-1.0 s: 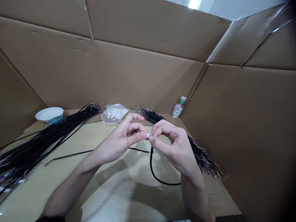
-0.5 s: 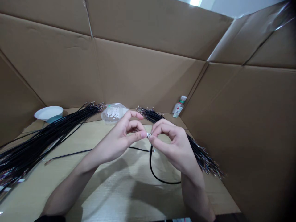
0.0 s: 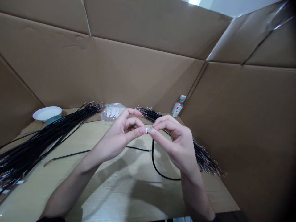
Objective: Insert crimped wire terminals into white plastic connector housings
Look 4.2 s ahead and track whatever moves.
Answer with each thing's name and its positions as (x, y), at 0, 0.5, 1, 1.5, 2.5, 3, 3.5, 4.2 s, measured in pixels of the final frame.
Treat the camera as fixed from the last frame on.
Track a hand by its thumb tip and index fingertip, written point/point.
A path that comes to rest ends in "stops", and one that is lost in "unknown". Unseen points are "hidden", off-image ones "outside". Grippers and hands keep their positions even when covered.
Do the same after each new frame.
black cable with crimped wires: (157, 171) (156, 170) (157, 171) (157, 171) (155, 163) (159, 162) (159, 164) (159, 166)
left hand: (149, 126)/(142, 117) (153, 128)/(146, 118) (153, 130)/(147, 119) (154, 130)/(146, 119) (144, 127)/(138, 115) (146, 125)/(130, 116) (146, 124)/(129, 115) (145, 127)/(131, 118)
right hand: (151, 130)/(153, 136) (154, 135)/(157, 141) (153, 135)/(157, 141) (153, 136)/(156, 142) (149, 130)/(149, 134) (150, 128)/(152, 130) (153, 126)/(153, 130) (150, 130)/(150, 135)

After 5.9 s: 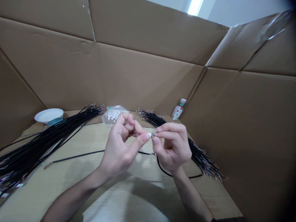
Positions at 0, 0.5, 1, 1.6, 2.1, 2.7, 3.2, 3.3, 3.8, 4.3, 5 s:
white plastic connector housing: (149, 134) (149, 133) (151, 131) (152, 135) (149, 135) (147, 128) (149, 128) (150, 129) (151, 128) (152, 130) (152, 131)
black cable with crimped wires: (162, 170) (160, 169) (163, 169) (163, 171) (162, 171) (161, 164) (161, 166) (161, 167) (161, 168) (160, 168) (161, 171)
left hand: (150, 132)/(135, 127) (150, 131)/(134, 127) (152, 129)/(138, 122) (153, 133)/(138, 123) (153, 135)/(134, 128) (149, 126)/(133, 122) (150, 127)/(134, 121) (152, 127)/(135, 121) (153, 126)/(135, 120) (153, 127)/(136, 120) (152, 129)/(137, 122)
right hand: (153, 135)/(153, 137) (152, 135)/(150, 139) (155, 133)/(156, 134) (154, 136)/(158, 138) (150, 136)/(153, 139) (147, 135)/(152, 129) (150, 132)/(157, 122) (152, 132)/(157, 121) (152, 132)/(154, 126) (154, 134)/(160, 132) (155, 132)/(164, 129)

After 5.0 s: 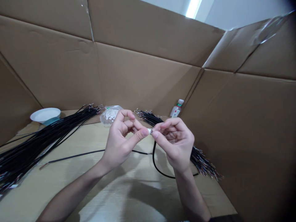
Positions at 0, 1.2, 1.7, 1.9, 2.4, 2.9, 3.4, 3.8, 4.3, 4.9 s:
white plastic connector housing: (149, 131) (152, 148) (152, 152) (152, 153) (152, 151) (151, 151) (154, 150) (148, 136) (149, 135) (142, 135)
black cable with crimped wires: (158, 170) (159, 182) (158, 182) (158, 182) (157, 181) (158, 180) (162, 181) (160, 167) (163, 173) (162, 175)
left hand: (149, 128)/(134, 121) (155, 144)/(136, 134) (157, 151)/(137, 136) (158, 152)/(137, 136) (159, 151)/(137, 136) (157, 145)/(133, 137) (155, 145)/(132, 137) (148, 131)/(126, 132) (149, 132)/(128, 133) (141, 136)/(151, 125)
right hand: (152, 131)/(161, 128) (151, 147)/(154, 139) (150, 153)/(152, 145) (152, 154)/(153, 146) (152, 152)/(151, 148) (151, 150)/(150, 150) (151, 150)/(149, 141) (148, 147)/(153, 138) (153, 138)/(157, 140) (148, 137)/(153, 136)

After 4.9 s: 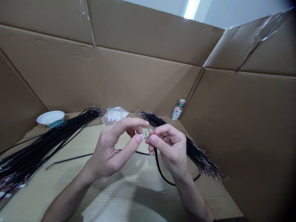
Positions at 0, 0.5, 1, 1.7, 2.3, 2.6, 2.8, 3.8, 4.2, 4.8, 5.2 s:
white plastic connector housing: (142, 136) (145, 137) (147, 136) (148, 133) (150, 134) (149, 136) (149, 136) (147, 140) (145, 139) (143, 137) (144, 139)
black cable with crimped wires: (162, 175) (162, 175) (165, 174) (164, 170) (161, 171) (160, 171) (160, 171) (162, 171) (161, 171) (155, 159) (155, 159)
left hand: (140, 136)/(150, 126) (145, 135)/(150, 129) (145, 137)/(155, 131) (142, 134)/(154, 143) (148, 135)/(150, 145) (145, 136)/(149, 148) (143, 136)/(149, 148) (141, 139)/(127, 146) (140, 139)/(129, 146) (136, 137)/(130, 147) (138, 140)/(135, 149)
right hand: (148, 138)/(153, 136) (151, 135)/(152, 135) (155, 130)/(155, 136) (154, 130)/(153, 137) (156, 135)/(158, 140) (154, 137)/(157, 141) (154, 138)/(156, 142) (154, 140)/(154, 146) (152, 140)/(153, 145) (151, 136)/(148, 140) (153, 137)/(149, 142)

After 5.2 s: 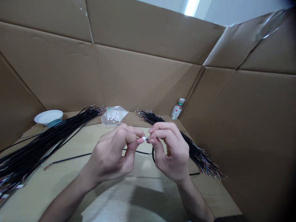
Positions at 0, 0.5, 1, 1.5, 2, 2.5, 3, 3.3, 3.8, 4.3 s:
white plastic connector housing: (144, 139) (145, 140) (144, 139) (145, 137) (144, 135) (147, 137) (147, 134) (148, 132) (148, 131) (149, 129)
black cable with crimped wires: (154, 159) (154, 157) (154, 160) (152, 156) (154, 166) (158, 171) (159, 171) (159, 165) (160, 170) (161, 168)
left hand: (137, 140)/(134, 149) (139, 140)/(134, 153) (137, 140)/(134, 151) (137, 137)/(137, 148) (136, 135)/(136, 143) (138, 138)/(138, 146) (143, 134)/(134, 144) (143, 132)/(139, 137) (144, 131)/(148, 133) (146, 132)/(151, 133)
right hand: (152, 137)/(148, 141) (154, 140)/(147, 145) (151, 139)/(147, 144) (153, 135)/(144, 140) (149, 134)/(146, 137) (151, 138)/(148, 142) (151, 133)/(149, 137) (151, 134)/(150, 127) (149, 130)/(150, 131) (151, 126)/(151, 129)

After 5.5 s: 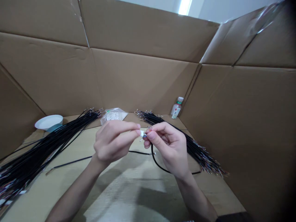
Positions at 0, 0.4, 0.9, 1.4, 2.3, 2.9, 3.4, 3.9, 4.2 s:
white plastic connector housing: (142, 133) (139, 131) (133, 131) (133, 133) (137, 129) (140, 131) (140, 133) (139, 135) (138, 135)
black cable with crimped wires: (158, 165) (154, 155) (151, 161) (153, 167) (154, 166) (156, 167) (154, 166) stops
right hand: (146, 132)/(148, 135) (144, 133)/(143, 135) (141, 137)/(138, 137) (141, 135)/(141, 137) (143, 131)/(145, 134) (142, 133)/(144, 134) (143, 133)/(143, 136) stops

